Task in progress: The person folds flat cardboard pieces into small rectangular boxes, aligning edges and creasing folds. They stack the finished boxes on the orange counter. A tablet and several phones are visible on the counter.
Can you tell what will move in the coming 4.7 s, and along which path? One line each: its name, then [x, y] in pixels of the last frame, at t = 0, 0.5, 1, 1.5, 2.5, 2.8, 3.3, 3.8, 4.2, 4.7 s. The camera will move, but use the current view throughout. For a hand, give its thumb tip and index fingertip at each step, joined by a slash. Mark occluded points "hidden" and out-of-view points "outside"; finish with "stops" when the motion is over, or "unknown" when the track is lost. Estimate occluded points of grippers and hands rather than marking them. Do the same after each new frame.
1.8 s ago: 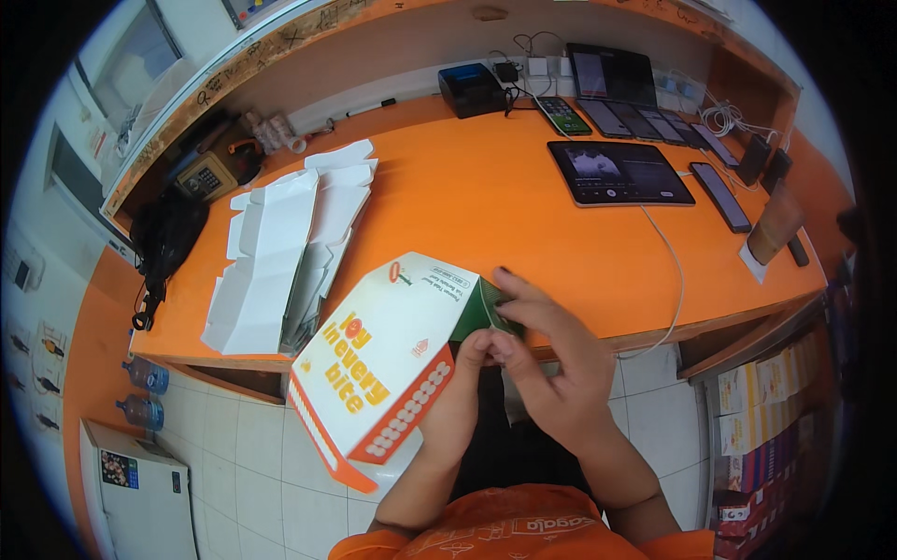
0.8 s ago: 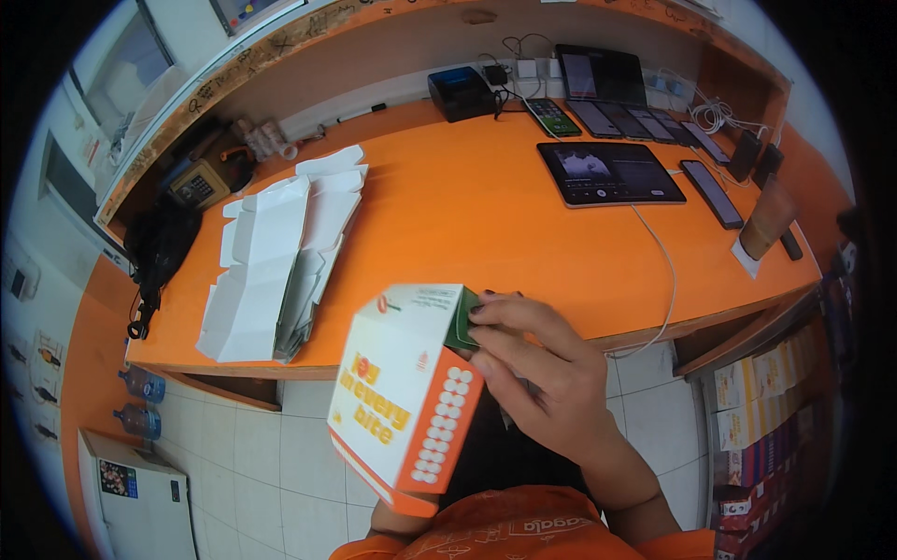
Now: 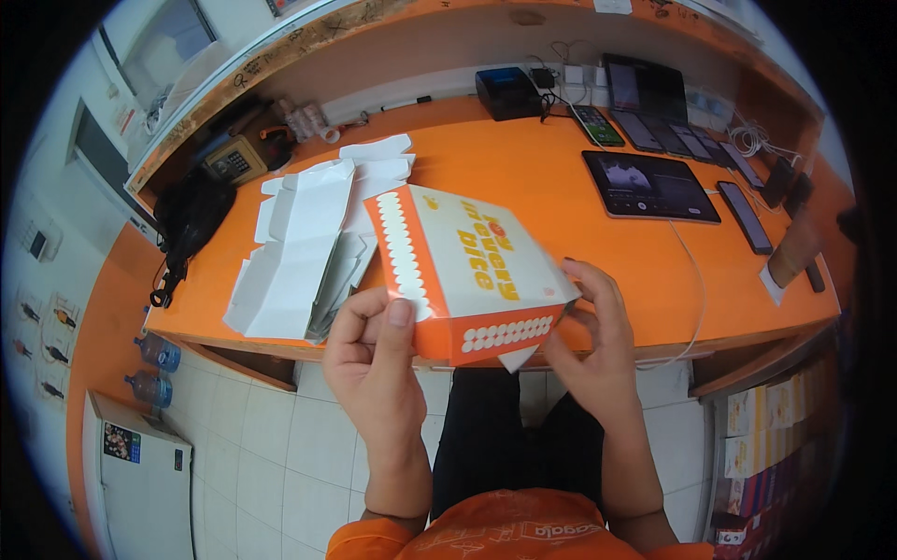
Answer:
colorful printed cardboard food box: [469, 277] [477, 299] [464, 306] [455, 324] [443, 309] [453, 317] [452, 324] [449, 340] [418, 318] [434, 289]
left hand: [390, 307]/[391, 292] [486, 312]/[463, 299] [501, 329]/[494, 313] [507, 346]/[507, 336] [516, 326]/[515, 320] [522, 322]/[524, 310] [534, 332]/[530, 318] [518, 357]/[492, 311] [496, 326]/[479, 301] [523, 342]/[513, 311]
right hand: [537, 337]/[571, 270] [546, 337]/[552, 315] [533, 333]/[538, 313] [525, 355]/[538, 330] [567, 327]/[563, 300] [565, 314]/[566, 304] [551, 340]/[556, 329] [541, 357]/[560, 316] [510, 381]/[521, 323] [510, 364]/[510, 296]

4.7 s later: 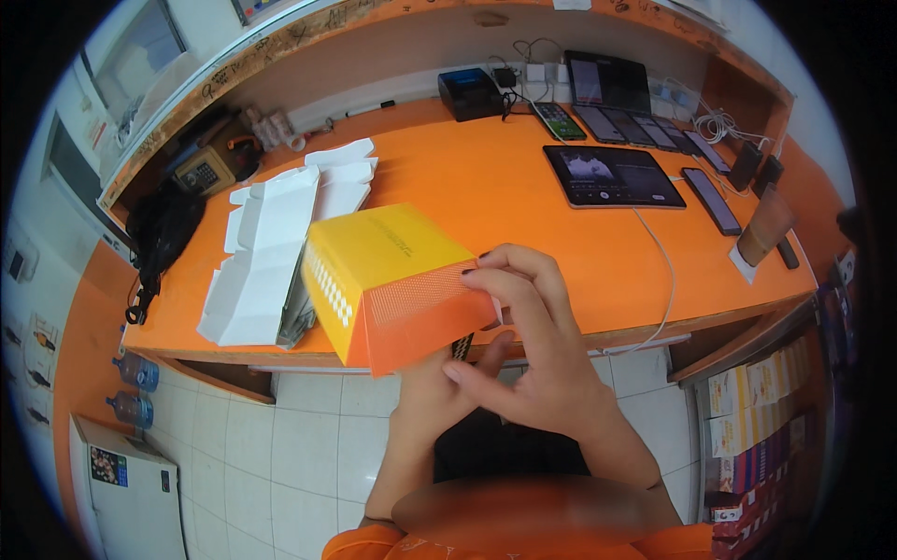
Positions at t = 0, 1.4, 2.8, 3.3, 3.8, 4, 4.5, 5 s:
colorful printed cardboard food box: [397, 284] [455, 319] [487, 388] [482, 346] [481, 347] [487, 346] [481, 349] [444, 328]
left hand: [488, 332]/[476, 302] [483, 342]/[468, 320] [482, 346]/[479, 305] [495, 355]/[482, 329] [494, 357]/[479, 320] [499, 350]/[489, 328] [489, 354]/[484, 335] [517, 385]/[493, 348]
right hand: [476, 353]/[470, 285] [506, 329]/[504, 315] [509, 356]/[507, 318] [503, 354]/[497, 333] [507, 353]/[504, 328] [509, 351]/[510, 332] [510, 356]/[510, 334] [502, 379]/[515, 364]

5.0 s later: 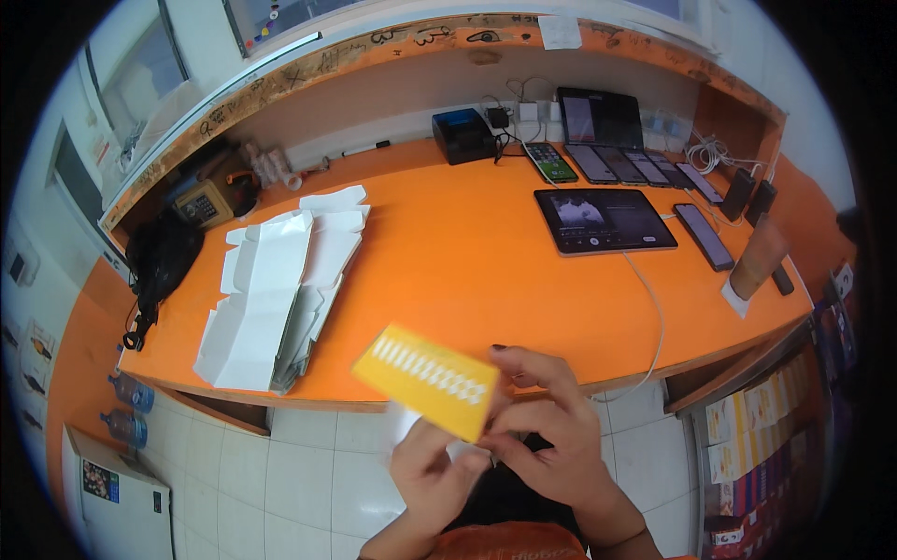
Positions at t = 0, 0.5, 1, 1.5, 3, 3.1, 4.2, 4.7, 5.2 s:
colorful printed cardboard food box: [428, 388] [482, 309] [480, 339] [470, 325] [493, 312] [487, 303] [455, 327] [483, 383] [460, 261]
left hand: [497, 443]/[474, 409] [424, 394]/[449, 384] [410, 281]/[432, 274] [402, 254]/[410, 260] [454, 266]/[454, 252] [457, 274]/[458, 262] [420, 302]/[425, 288] [453, 382]/[450, 342] [426, 350]/[409, 312]
right hand: [484, 435]/[496, 422] [579, 298]/[598, 254] [503, 276]/[501, 254] [508, 260]/[507, 259] [520, 224]/[518, 202] [528, 209]/[528, 190] [491, 314]/[490, 278] [537, 345]/[521, 332] [501, 251]/[493, 224]

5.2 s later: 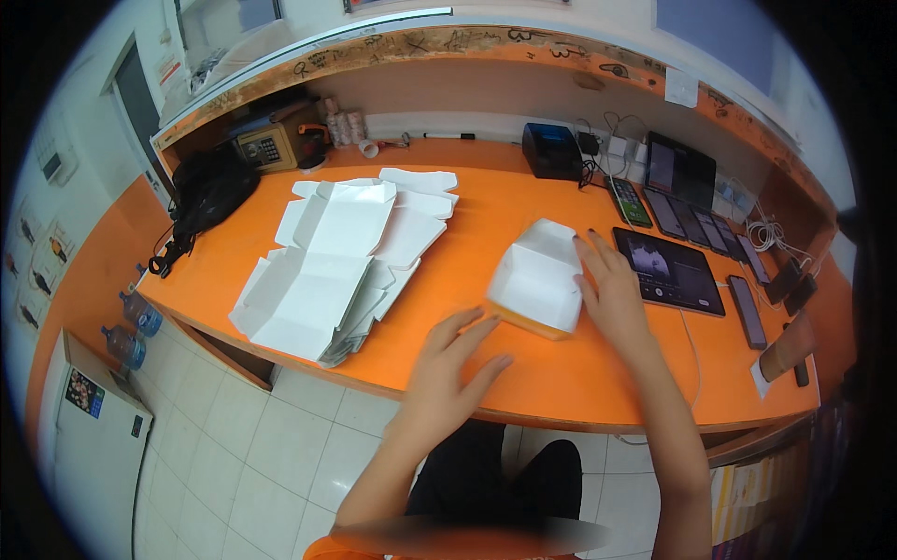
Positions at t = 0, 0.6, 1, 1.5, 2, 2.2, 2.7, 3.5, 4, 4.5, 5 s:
colorful printed cardboard food box: [538, 277] [532, 252] [553, 242] [557, 219] [564, 220] stops
colorful printed cardboard food box: [320, 260] [319, 263] [321, 266] [311, 128] [463, 291] [451, 307] [486, 301] [451, 338] [439, 370] [443, 397] [479, 346]
left hand: [496, 357]/[490, 316] [325, 341]/[318, 330] [308, 304]/[307, 312] [259, 263]/[260, 262] [511, 365]/[512, 337] [494, 348]/[494, 319] [497, 345]/[498, 325] [528, 393]/[518, 348] [530, 403]/[526, 379] [525, 419]/[518, 382] [464, 396]/[488, 362]
right hand: [578, 278]/[578, 250] [580, 283]/[560, 281] [614, 260]/[589, 241] [562, 259]/[562, 235] [512, 407]/[548, 337] [524, 424]/[551, 365] [532, 418]/[540, 404] [548, 398]/[561, 372] [555, 400]/[557, 389] [540, 442]/[550, 405] [519, 426]/[528, 388]

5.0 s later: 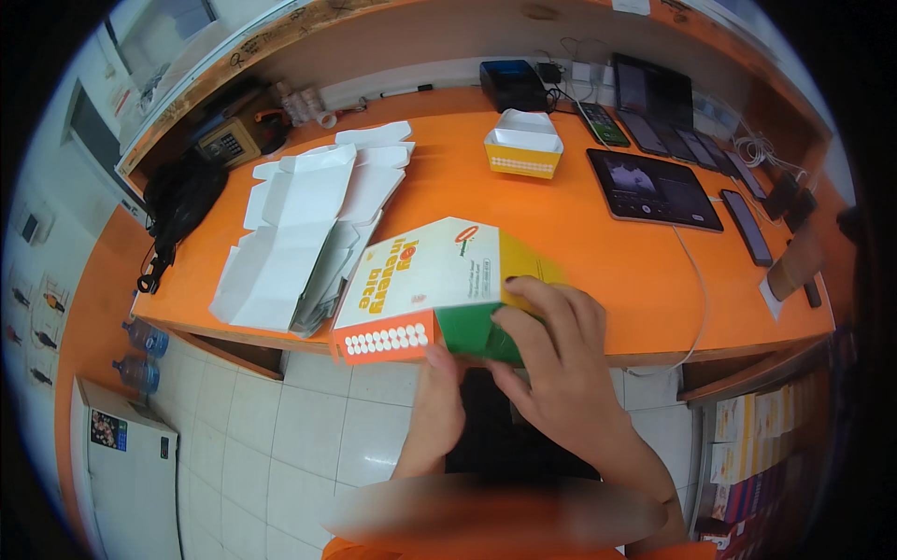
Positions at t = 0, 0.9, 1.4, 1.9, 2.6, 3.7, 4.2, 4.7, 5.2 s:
colorful printed cardboard food box: [446, 287] [452, 329] [446, 349] [441, 368] [505, 262] [472, 293] [458, 296] [469, 341] [464, 331]
left hand: [433, 342]/[463, 303] [470, 333]/[452, 299] [491, 348]/[480, 320] [497, 337]/[492, 308] [537, 343]/[551, 324] [513, 330]/[511, 314] [512, 333]/[509, 324] [493, 335]/[488, 309] [483, 341]/[488, 299]
right hand: [507, 368]/[505, 325] [550, 335]/[545, 311] [532, 324]/[530, 312] [531, 352]/[534, 333] [550, 319]/[571, 250] [543, 340]/[555, 327] [546, 338]/[553, 322] [534, 352]/[548, 337] [531, 359]/[576, 295]

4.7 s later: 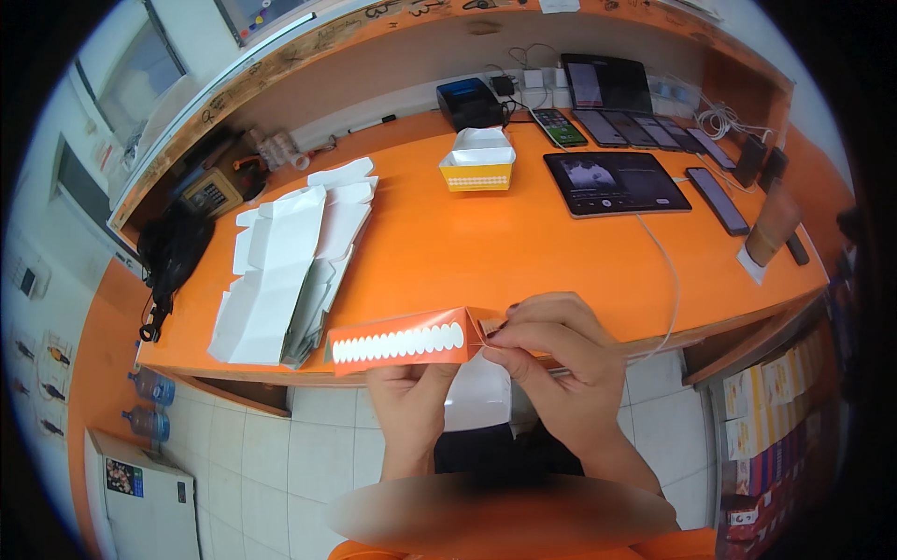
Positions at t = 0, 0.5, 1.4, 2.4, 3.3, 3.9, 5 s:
colorful printed cardboard food box: [428, 353] [421, 344] [420, 367] [404, 368] [409, 317] [390, 295] [442, 344]
left hand: [449, 345]/[445, 323] [433, 351]/[439, 314] [492, 339]/[497, 329] [489, 355]/[483, 346] [452, 342]/[428, 314] [484, 351]/[466, 331] [486, 353]/[468, 337]
right hand: [489, 356]/[498, 340] [492, 364]/[521, 298] [521, 347]/[518, 315] [514, 345]/[512, 338] [489, 395]/[490, 352] [460, 367]/[440, 317] [489, 351]/[485, 341]

